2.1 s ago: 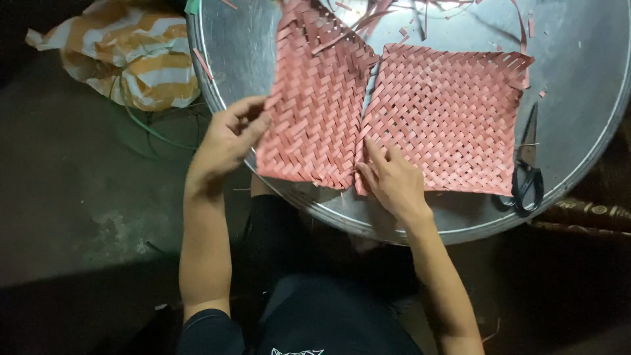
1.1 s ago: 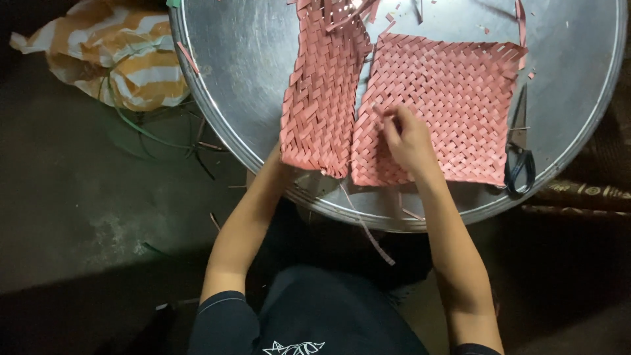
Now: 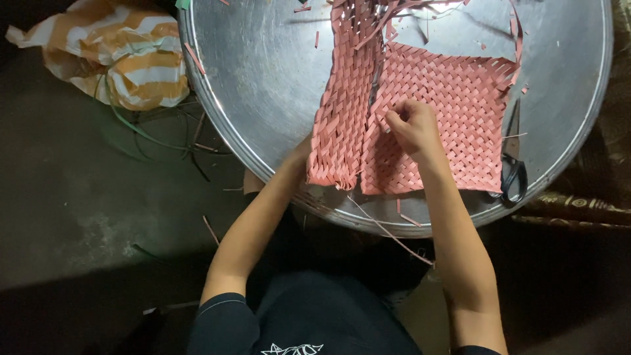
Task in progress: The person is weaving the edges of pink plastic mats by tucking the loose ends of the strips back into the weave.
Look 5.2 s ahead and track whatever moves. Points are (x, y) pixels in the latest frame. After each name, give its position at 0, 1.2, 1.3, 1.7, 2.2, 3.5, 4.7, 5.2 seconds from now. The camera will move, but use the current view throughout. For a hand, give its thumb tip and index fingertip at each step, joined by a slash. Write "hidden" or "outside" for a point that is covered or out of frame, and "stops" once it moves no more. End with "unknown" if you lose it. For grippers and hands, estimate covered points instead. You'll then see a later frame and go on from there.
pink herringbone woven mat: (345, 99) (435, 127) (438, 125) (443, 118) (436, 125) (431, 132) (429, 136) (426, 135)
left hand: (345, 101)/(360, 95) (359, 111)/(365, 101) (364, 114)/(365, 90) (366, 112)/(364, 106) (348, 104)/(345, 105) (350, 126)/(365, 113) (350, 117)/(364, 115) (346, 121)/(350, 126)
right hand: (387, 116)/(387, 117) (406, 138)/(407, 135) (405, 150)/(405, 148) (415, 171)/(415, 167) (411, 172)/(412, 167) (411, 171)/(413, 165) (414, 182)/(418, 173) (412, 182)/(416, 173)

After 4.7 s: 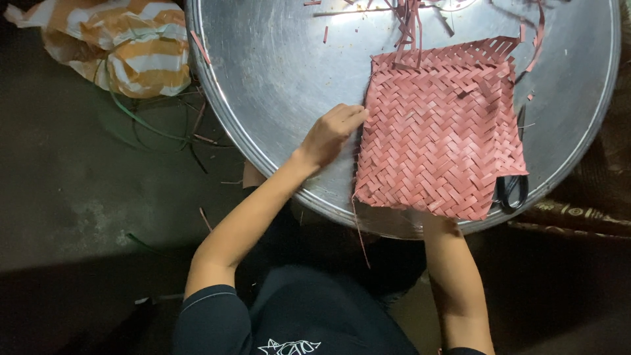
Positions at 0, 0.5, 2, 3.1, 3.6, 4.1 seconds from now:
left hand: (356, 118)/(371, 116) (352, 121)/(356, 127) (367, 120)/(368, 125) (368, 124)/(373, 124) (362, 125)/(369, 122) (372, 125)/(367, 117)
right hand: (416, 186)/(420, 178) (414, 186)/(418, 177) (407, 194)/(412, 183) (409, 199)/(416, 186) (406, 198)/(413, 184) (396, 199)/(403, 185)

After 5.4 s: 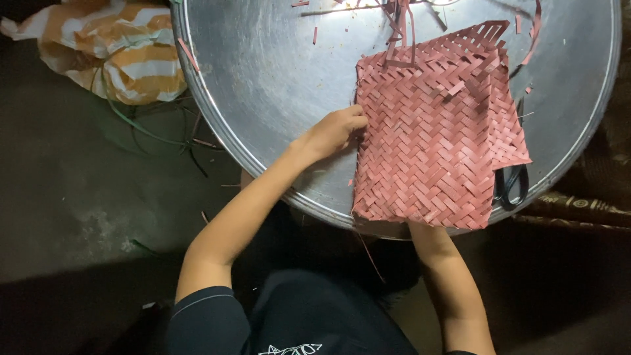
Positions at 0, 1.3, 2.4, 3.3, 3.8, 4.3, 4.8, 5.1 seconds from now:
pink herringbone woven mat: (426, 144) (423, 147) (412, 137) (293, 107) (293, 115) stops
left hand: (362, 136)/(358, 133) (358, 134)/(358, 134) (387, 206)/(370, 165) (310, 187)/(305, 172) (257, 197)/(231, 172) (264, 196)/(248, 179) (270, 200)/(274, 192) (271, 202)/(275, 194)
right hand: (399, 207)/(407, 191) (404, 199)/(414, 182) (367, 160)/(380, 133) (354, 174)/(360, 147) (366, 180)/(375, 155) (431, 202)/(449, 182) (436, 206)/(451, 186) (510, 145)/(513, 134)

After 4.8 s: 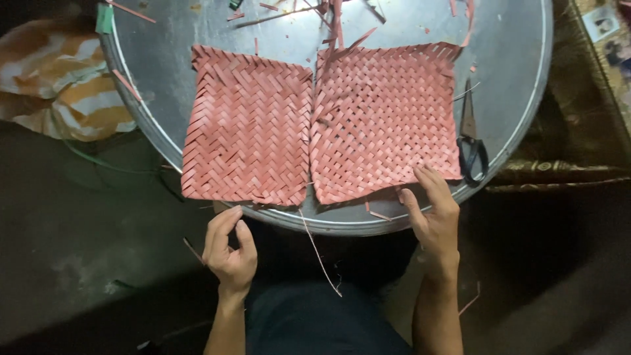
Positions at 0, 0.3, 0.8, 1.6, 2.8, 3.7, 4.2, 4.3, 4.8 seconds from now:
short pink plastic strip: (399, 198) (399, 198) (399, 198) (399, 198) (399, 198) (399, 198) (403, 204) (400, 206) (390, 215)
long curved pink plastic strip: (469, 18) (469, 18) (466, 6) outside (469, 57) stops
left hand: (238, 221)/(240, 213) (239, 223)/(241, 215) (207, 248)/(207, 239) (222, 238)/(224, 230) (228, 231)/(230, 223) (268, 209)/(270, 203) (265, 211)/(269, 205) (263, 212)/(267, 204) (249, 218)/(249, 209)
right hand: (405, 192)/(415, 170) (464, 118)/(465, 106) (456, 58)/(457, 50) (509, 25)/(501, 24) (464, 180)/(466, 172) (409, 209)/(417, 197) (410, 215)/(409, 215) (410, 221)/(409, 218) (409, 234)/(402, 225)

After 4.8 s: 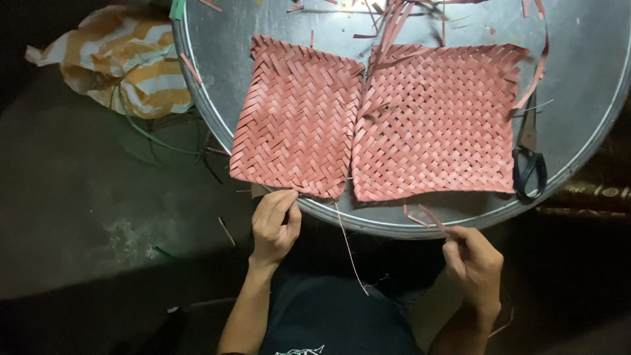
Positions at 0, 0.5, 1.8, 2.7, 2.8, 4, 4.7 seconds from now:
pink herringbone woven mat: (298, 118) (298, 118) (285, 114) (313, 131) (315, 134) (293, 111) (293, 111)
pink checker woven mat: (437, 122) (437, 122) (426, 115) (420, 125) (421, 128) (431, 118) (431, 118)
short pink plastic strip: (434, 219) (426, 205) (506, 164) (498, 180) (499, 182) (535, 164) (563, 187)
left hand: (295, 202)/(296, 193) (282, 197)/(280, 188) (257, 168)/(245, 149) (305, 197)/(290, 188) (308, 196)/(285, 194) (333, 128)/(319, 110) (359, 22)/(369, 18)
right hand: (452, 240)/(447, 230) (428, 228)/(431, 217) (509, 175)/(515, 162) (503, 188)/(507, 175) (504, 192)/(507, 178) (542, 194)/(546, 181) (567, 215)/(573, 202)

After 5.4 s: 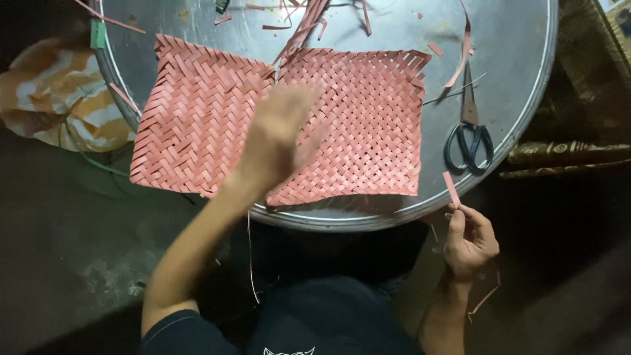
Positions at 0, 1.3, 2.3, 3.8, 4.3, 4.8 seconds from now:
short pink plastic strip: (452, 189) (449, 197) (443, 196) (440, 195) stops
left hand: (320, 117)/(321, 85) (287, 117)/(283, 115) (272, 113)/(274, 109) (272, 113)/(275, 113) (272, 106)/(273, 109) (264, 113)/(266, 120)
right hand: (457, 210)/(460, 205) (451, 220)/(456, 212) (444, 217)/(449, 212) (442, 217)/(445, 210) (436, 214)/(443, 206) (442, 213)/(446, 207)

